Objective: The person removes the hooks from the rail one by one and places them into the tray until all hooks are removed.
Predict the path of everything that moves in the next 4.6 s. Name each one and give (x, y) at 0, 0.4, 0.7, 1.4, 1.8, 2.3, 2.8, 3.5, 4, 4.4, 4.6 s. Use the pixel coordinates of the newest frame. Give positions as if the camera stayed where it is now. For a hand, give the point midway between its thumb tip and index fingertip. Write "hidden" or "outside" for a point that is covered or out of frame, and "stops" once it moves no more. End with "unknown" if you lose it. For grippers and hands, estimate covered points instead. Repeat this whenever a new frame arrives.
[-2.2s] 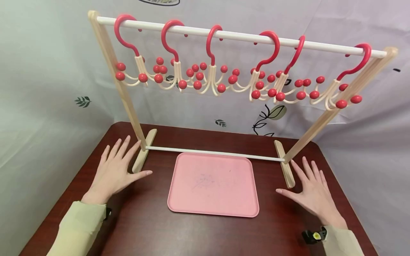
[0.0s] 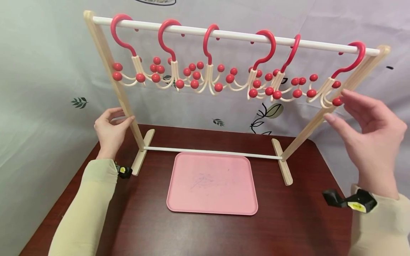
red and cream multi-prong hook: (329, 82) (329, 82) (330, 82) (330, 80) (338, 76) (338, 90) (318, 119) (264, 156) (246, 168) (231, 168) (225, 169)
right hand: (337, 104) (354, 70) (358, 56) (360, 51) (371, 47) (371, 66) (344, 105) (277, 148) (253, 162) (241, 163) (235, 164)

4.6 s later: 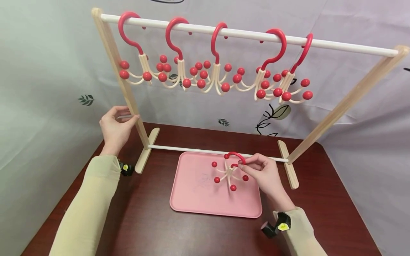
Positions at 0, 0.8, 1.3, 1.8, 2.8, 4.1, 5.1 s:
red and cream multi-prong hook: (230, 170) (207, 168) (196, 163) stops
right hand: (240, 165) (215, 164) (202, 158) (198, 156) (213, 155) (292, 126) (304, 51)

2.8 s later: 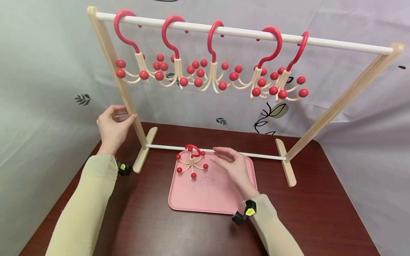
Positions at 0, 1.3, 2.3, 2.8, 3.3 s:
red and cream multi-prong hook: (285, 75) (285, 75) (285, 76) (286, 76) (295, 71)
right hand: (211, 154) (289, 125) (299, 50) (305, 50) (318, 47)

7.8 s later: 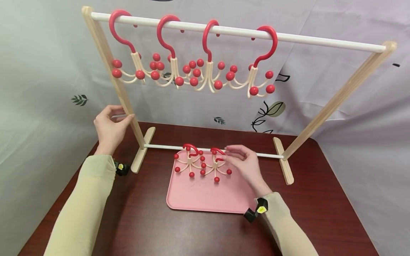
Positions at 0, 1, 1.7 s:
right hand: (223, 153) (285, 75) (267, 47)

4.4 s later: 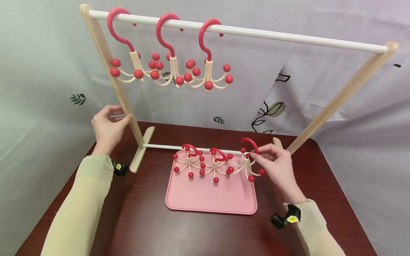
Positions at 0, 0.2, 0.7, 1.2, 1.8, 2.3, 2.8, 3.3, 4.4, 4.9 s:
red and cream multi-prong hook: (247, 161) (243, 166) (241, 168) stops
right hand: (252, 154) (248, 159) (246, 163) (245, 163) (248, 157) (255, 150) (253, 149) (243, 148) (231, 111) (248, 82)

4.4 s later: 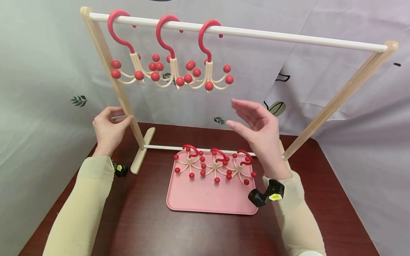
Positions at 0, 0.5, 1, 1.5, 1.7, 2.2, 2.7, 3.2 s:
right hand: (231, 111) (248, 83) (234, 68) (222, 63) (214, 59) (202, 49) (199, 49) (204, 45)

